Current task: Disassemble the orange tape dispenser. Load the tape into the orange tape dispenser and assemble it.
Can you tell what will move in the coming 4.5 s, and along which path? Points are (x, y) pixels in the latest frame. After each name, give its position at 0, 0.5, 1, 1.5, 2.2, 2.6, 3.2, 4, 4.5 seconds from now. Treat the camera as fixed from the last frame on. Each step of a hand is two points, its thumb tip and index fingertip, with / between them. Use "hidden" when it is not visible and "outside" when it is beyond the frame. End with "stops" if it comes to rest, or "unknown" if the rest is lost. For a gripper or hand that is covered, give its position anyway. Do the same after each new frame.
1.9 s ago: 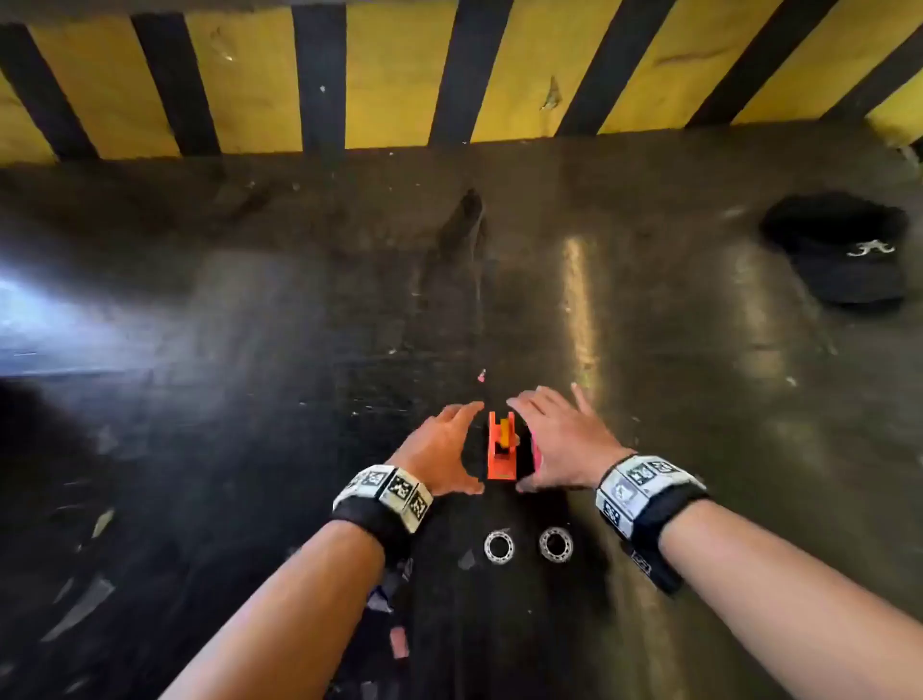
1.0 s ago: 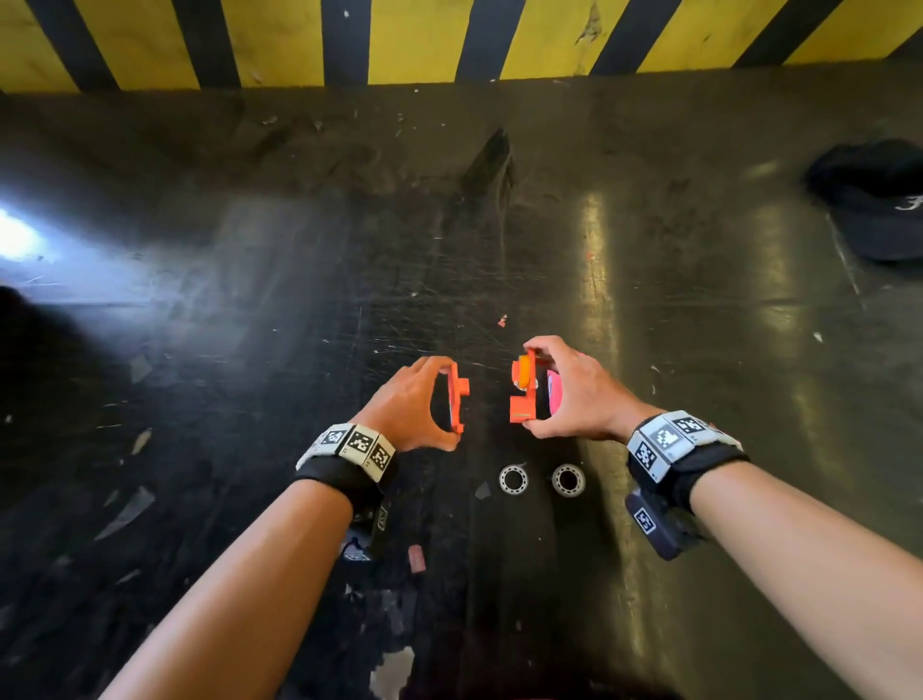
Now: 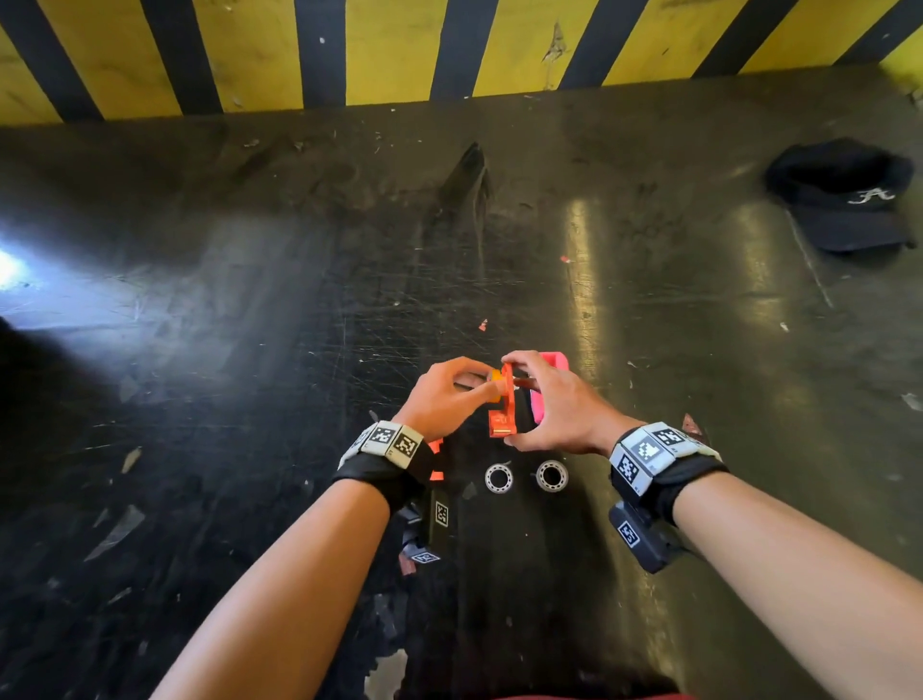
orange tape dispenser body: (505, 406) (530, 401) (540, 396) (521, 398) (512, 401) (510, 399) (526, 416) (536, 448) (539, 451)
orange tape dispenser side cover: (436, 459) (436, 459) (436, 459) (436, 459) (436, 459) (440, 449) (536, 532) hidden hidden
yellow tape roll: (496, 381) (473, 454) (469, 455) stops
white tape roll: (499, 478) (499, 478) (497, 427) (499, 381) (508, 377) (506, 377) (521, 391) (529, 422) (532, 426)
left hand: (501, 386)/(496, 376) (480, 457)/(483, 424) (505, 437)/(493, 417) (505, 403)/(502, 366) (448, 434)/(449, 374) (448, 477)/(432, 405) (496, 448)/(493, 367) (511, 490)/(512, 389) (512, 495)/(507, 389)
right hand: (507, 442)/(506, 362) (531, 440)/(526, 361) (542, 432)/(541, 360) (524, 437)/(517, 355) (513, 432)/(512, 365) (510, 432)/(509, 368) (527, 453)/(523, 379) (537, 488)/(531, 406) (540, 497)/(534, 408)

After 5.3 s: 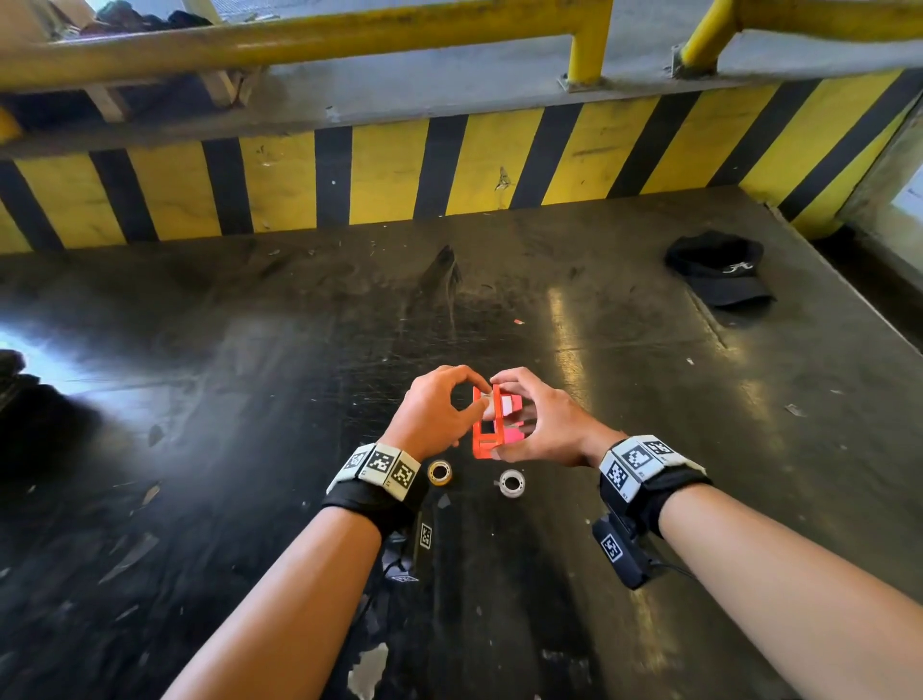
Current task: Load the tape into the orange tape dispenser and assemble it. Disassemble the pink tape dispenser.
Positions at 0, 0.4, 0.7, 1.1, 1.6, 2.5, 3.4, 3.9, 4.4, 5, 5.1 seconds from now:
orange tape dispenser body: (495, 427) (500, 428) (502, 430) (504, 429) (503, 433) (493, 420) (468, 382) stops
orange tape dispenser side cover: (477, 424) (485, 430) (488, 433) (488, 426) (487, 430) (474, 416) (457, 375) stops
pink tape dispenser: (512, 419) (512, 419) (512, 419) (512, 419) (512, 419) (512, 419) (506, 415) (498, 404) stops
white tape roll: (487, 406) (493, 408) (498, 411) (498, 411) (497, 411) (482, 407) (463, 394) stops
white tape roll: hidden hidden hidden hidden hidden hidden (507, 405) (496, 393) (479, 384) (472, 391) (473, 392)
left hand: (490, 399)/(487, 389) (495, 413)/(494, 409) (494, 441)/(497, 434) (493, 463)/(497, 451) (497, 423)/(490, 397) (487, 453)/(471, 383) (470, 444)/(458, 378) (496, 406)/(495, 379) (481, 396)/(481, 375) (474, 405)/(474, 381) (474, 406)/(474, 382)
right hand: (494, 460)/(492, 384) (498, 461)/(496, 387) (500, 463)/(497, 398) (502, 466)/(497, 399) (506, 468)/(496, 397) (505, 468)/(488, 385) (506, 444)/(505, 381) (497, 436)/(500, 368) (505, 440)/(505, 378) (488, 394)/(487, 389) (482, 395)/(485, 391)

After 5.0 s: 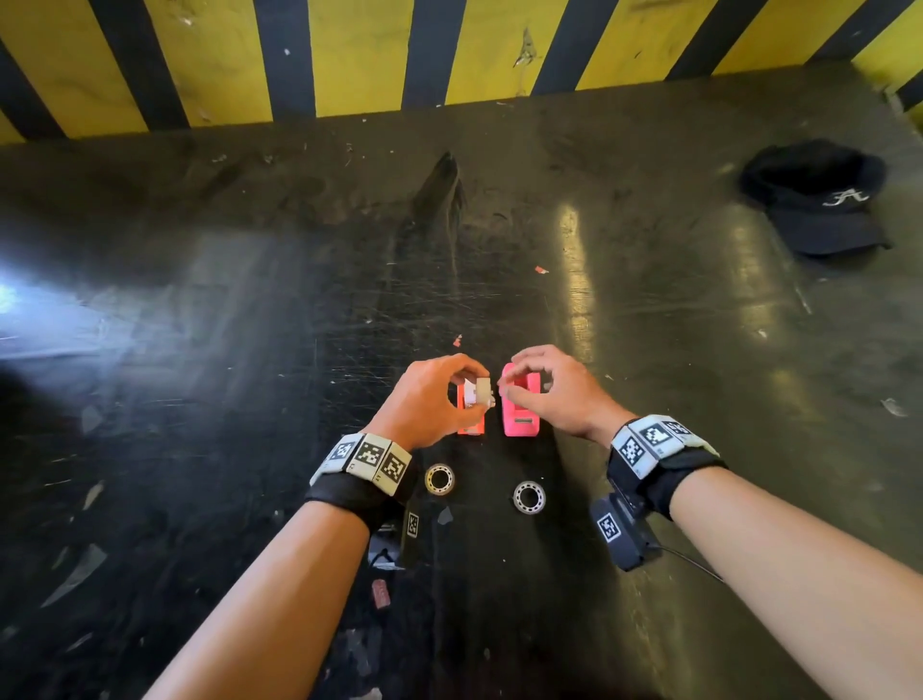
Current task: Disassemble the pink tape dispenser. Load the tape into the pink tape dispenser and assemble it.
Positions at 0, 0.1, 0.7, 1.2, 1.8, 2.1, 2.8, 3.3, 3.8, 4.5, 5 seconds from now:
pink tape dispenser: (521, 401) (521, 401) (521, 401) (521, 401) (521, 401) (521, 401) (521, 401) (520, 400) (510, 405) (505, 415) (505, 419)
white tape roll: (529, 498) (529, 498) (529, 498) (529, 498) (495, 423) (496, 422) (500, 427) (498, 390) (506, 378) (505, 400) (507, 404)
white tape roll: (483, 391) (484, 393) (482, 450) (483, 475) (484, 502) stops
small clear plastic spindle: (493, 395) (496, 398) (521, 411) (536, 437) (529, 429) (511, 423) (512, 425) hidden hidden hidden hidden
left hand: (485, 411)/(485, 376) (485, 414)/(485, 378) (485, 463)/(486, 435) (538, 518)/(522, 466) (495, 418)/(490, 408) (492, 408)/(495, 409) (498, 423)/(501, 408) (493, 392)/(497, 373) (502, 381)/(503, 362) (503, 374)/(492, 362) (507, 433)/(505, 392)
right hand: (503, 394)/(502, 386) (496, 398)/(500, 392) (518, 414)/(531, 413) (542, 441)/(546, 437) (539, 435)/(543, 434) (517, 423)/(520, 421) (513, 426)/(513, 424) (523, 451)/(523, 359) (513, 448)/(505, 357) (508, 459)/(507, 377) (506, 467)/(504, 386)

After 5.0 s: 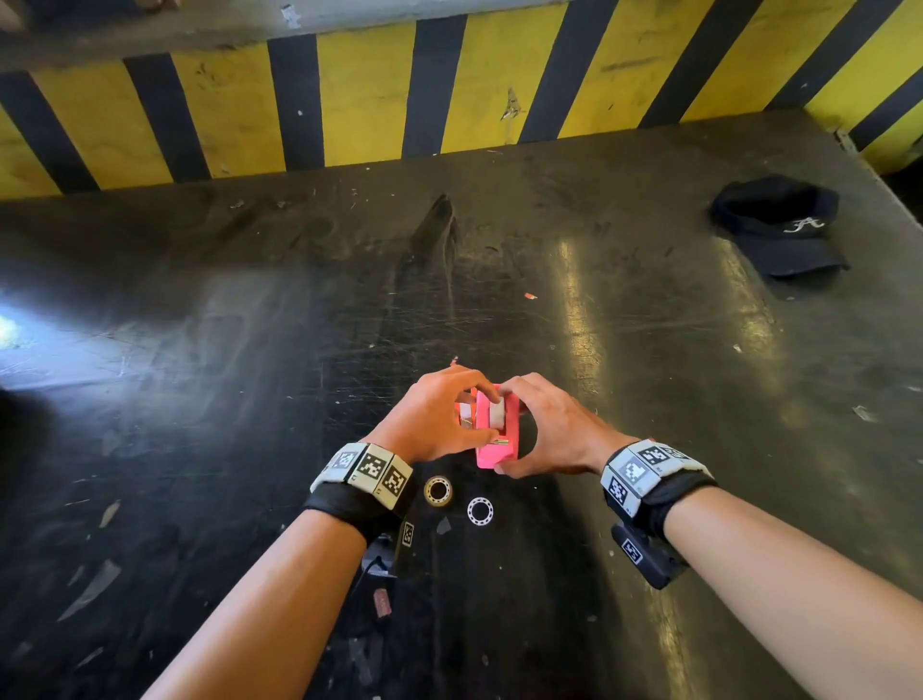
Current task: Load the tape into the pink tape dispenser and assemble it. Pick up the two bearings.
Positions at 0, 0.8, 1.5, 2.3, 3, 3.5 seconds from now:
yellow tape roll: (438, 491) (438, 491) (438, 491) (438, 491) (437, 491) (408, 474)
white tape roll: (480, 511) (480, 511) (480, 511) (480, 511) (479, 510) (458, 488)
left hand: (497, 437)/(495, 401) (492, 426)/(494, 420) (498, 451)/(501, 445) (440, 441)/(470, 454) (438, 518)/(447, 465) (415, 487)/(414, 458)
right hand: (498, 471)/(495, 397) (498, 470)/(497, 396) (501, 466)/(503, 395) (511, 460)/(512, 380) (475, 517)/(466, 485) (456, 508)/(448, 489)

